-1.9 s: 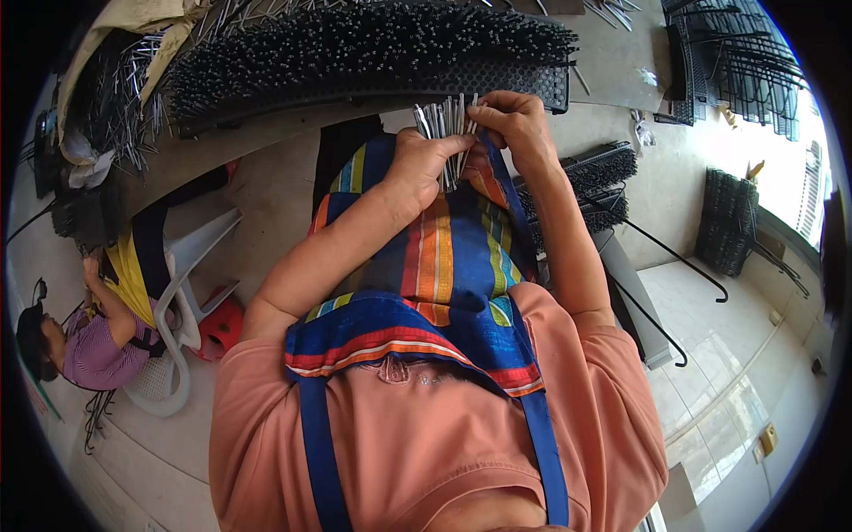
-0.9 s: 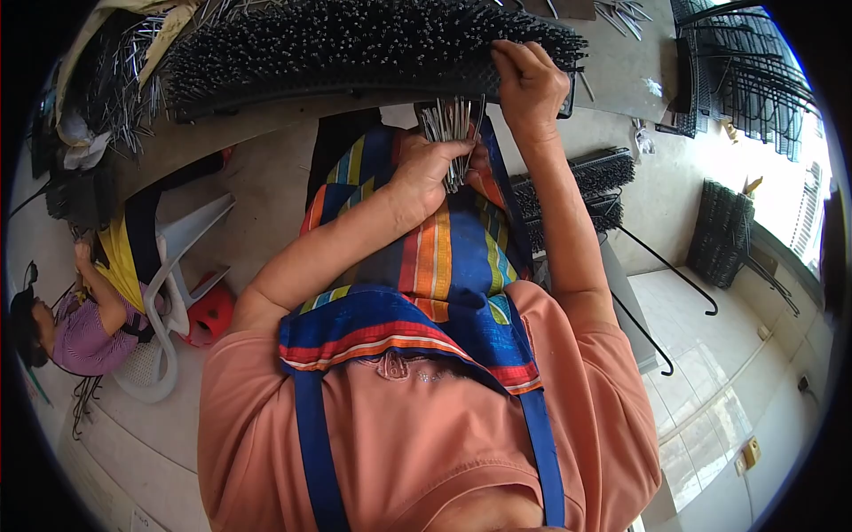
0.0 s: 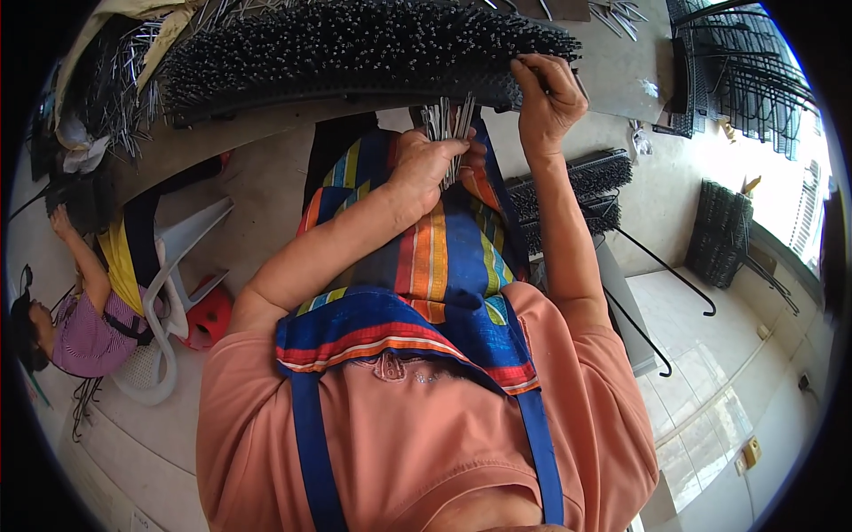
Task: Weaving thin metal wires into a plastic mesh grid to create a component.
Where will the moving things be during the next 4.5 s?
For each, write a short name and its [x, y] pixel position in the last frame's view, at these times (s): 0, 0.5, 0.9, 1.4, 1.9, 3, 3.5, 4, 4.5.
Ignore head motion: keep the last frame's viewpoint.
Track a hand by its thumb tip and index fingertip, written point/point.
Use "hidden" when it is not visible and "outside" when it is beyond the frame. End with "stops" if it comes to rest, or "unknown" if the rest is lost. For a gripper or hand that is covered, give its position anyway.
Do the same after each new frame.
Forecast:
left hand: [466, 144]/[473, 134] [470, 143]/[474, 138] [473, 143]/[478, 141] [478, 142]/[481, 138] [477, 140]/[482, 136] [486, 141]/[491, 130] [473, 138]/[480, 131] [487, 131]/[490, 128] [478, 129]/[486, 126]
right hand: [522, 62]/[527, 59] [515, 55]/[520, 52] [514, 54]/[520, 51] [514, 55]/[521, 52] [513, 57]/[518, 54] [497, 102]/[500, 97] [536, 69]/[540, 66] [524, 66]/[526, 57] [538, 90]/[539, 91]

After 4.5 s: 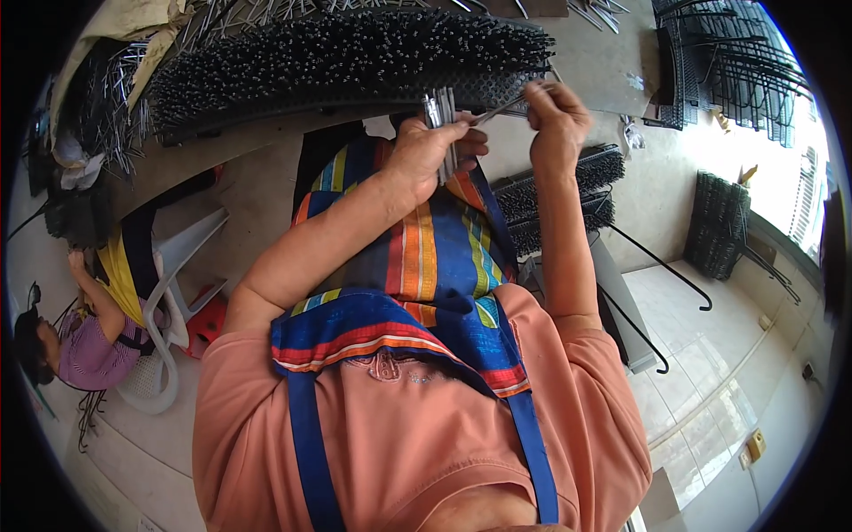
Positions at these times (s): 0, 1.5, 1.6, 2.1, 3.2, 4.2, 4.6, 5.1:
bundle of thin metal rods: [443, 124] [465, 136] [466, 136] [463, 135] [464, 125] [453, 122] [459, 127] [462, 126]
left hand: [466, 128]/[475, 125] [479, 150]/[484, 143] [479, 150]/[484, 143] [478, 148]/[486, 140] [481, 142]/[487, 128] stops
right hand: [523, 89]/[524, 89] [530, 66]/[532, 65] [530, 67]/[531, 66] [522, 69]/[524, 62] [517, 78]/[519, 69] [538, 96]/[538, 96] [549, 69]/[550, 68] [538, 62]/[541, 59]

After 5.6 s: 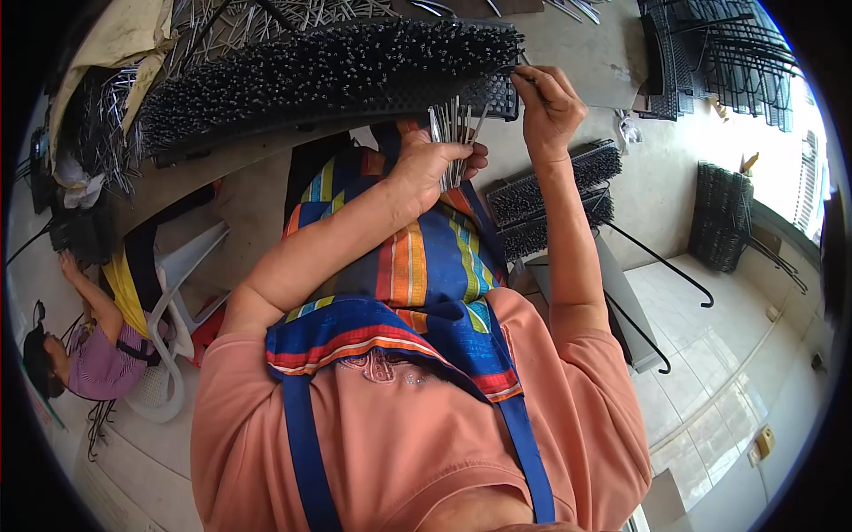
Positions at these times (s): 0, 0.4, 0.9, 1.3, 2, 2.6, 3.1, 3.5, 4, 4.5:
bundle of thin metal rods: [454, 134] [454, 133] [454, 131] [443, 125] [451, 130] [441, 135] [445, 134] [446, 134] [403, 179] [407, 142]
left hand: [471, 149]/[475, 137] [471, 146]/[477, 134] [471, 145]/[477, 129] [465, 131]/[470, 125] [473, 140]/[479, 130] [456, 142]/[464, 135] [457, 141]/[463, 134] [463, 139]/[471, 131] [413, 185]/[422, 177] [417, 148]/[426, 139]
right hand: [521, 76]/[522, 68] [523, 70]/[526, 63] [513, 85]/[517, 77] [523, 86]/[522, 89] [494, 100]/[494, 95] [534, 72]/[540, 72] [520, 71]/[524, 65] [473, 109]/[475, 109] [448, 72]/[449, 66] [443, 73]/[444, 66]

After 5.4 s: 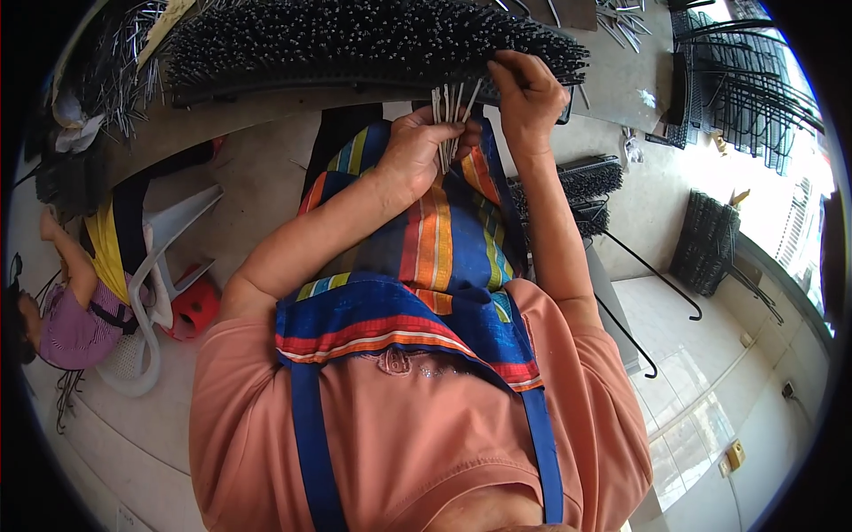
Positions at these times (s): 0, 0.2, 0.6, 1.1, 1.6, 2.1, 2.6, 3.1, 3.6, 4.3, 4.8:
bundle of thin metal rods: [450, 120] [457, 125] [448, 127] [453, 131] [462, 126] [459, 137] [469, 134] [486, 145] hidden hidden hidden
left hand: [462, 125]/[468, 115] [469, 128]/[477, 119] [459, 125]/[470, 121] [460, 135]/[470, 128] [470, 127]/[478, 120] [466, 132]/[476, 125] [474, 131]/[484, 128] [497, 132]/[504, 134] [483, 143]/[490, 142] outside outside
right hand: [499, 64]/[502, 58] [486, 98]/[488, 98] [529, 67]/[535, 63] [512, 71]/[518, 66] [494, 88]/[496, 88] [544, 70]/[548, 69] [529, 74]/[532, 69] [508, 111]/[506, 110] [548, 82]/[553, 79] [478, 143]/[480, 140] [454, 160]/[455, 156]

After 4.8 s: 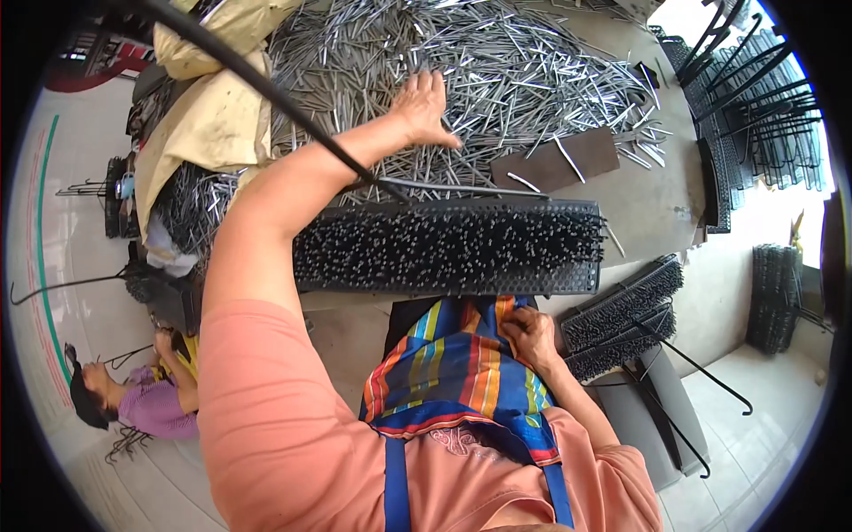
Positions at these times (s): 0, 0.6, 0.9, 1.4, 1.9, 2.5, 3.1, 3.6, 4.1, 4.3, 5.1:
bundle of thin metal rods: hidden hidden hidden [393, 96] [410, 65] [383, 101] [444, 346] [491, 344] [507, 339] [508, 331] [510, 322]
left hand: [455, 136]/[438, 71] [431, 116]/[429, 82] [433, 112]/[452, 76] [405, 103]/[406, 93] [401, 41]/[406, 30] [373, 113]/[373, 101] [467, 366]/[471, 350] [511, 359]/[517, 345] [525, 352]/[527, 343] [526, 340]/[527, 331] [526, 336]/[528, 330]
right hand: [507, 326]/[508, 321] [509, 320]/[511, 316] [508, 322]/[509, 316] [508, 324]/[511, 318] [523, 104]/[502, 108] [489, 107]/[492, 94] [454, 330]/[446, 283] [522, 338]/[514, 335] [537, 329]/[537, 337] [548, 324]/[546, 329] [574, 255]/[575, 248]

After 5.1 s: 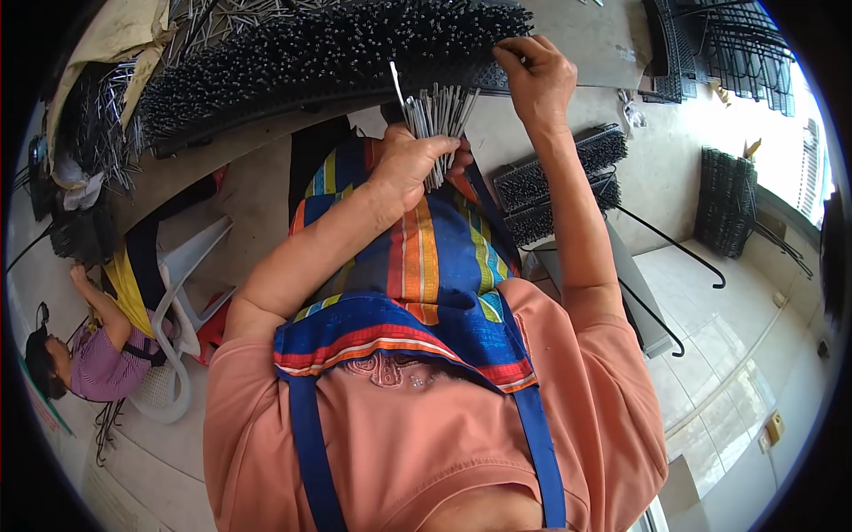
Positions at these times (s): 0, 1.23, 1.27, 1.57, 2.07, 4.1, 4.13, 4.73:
bundle of thin metal rods: [437, 128] [442, 129] [442, 129] [445, 126] [456, 118] [400, 133] [394, 135] [386, 135]
left hand: [459, 143]/[461, 136] [467, 142]/[468, 137] [468, 143]/[469, 137] [468, 140]/[472, 138] [485, 129]/[486, 123] [431, 139]/[432, 130] [423, 140]/[425, 130] [408, 137]/[408, 130]
right hand: [508, 49]/[509, 43] [525, 56]/[525, 50] [522, 57]/[522, 50] [514, 52]/[517, 46] [496, 98]/[496, 94] [478, 82]/[477, 82] [479, 73]/[478, 74] [425, 47]/[425, 40]

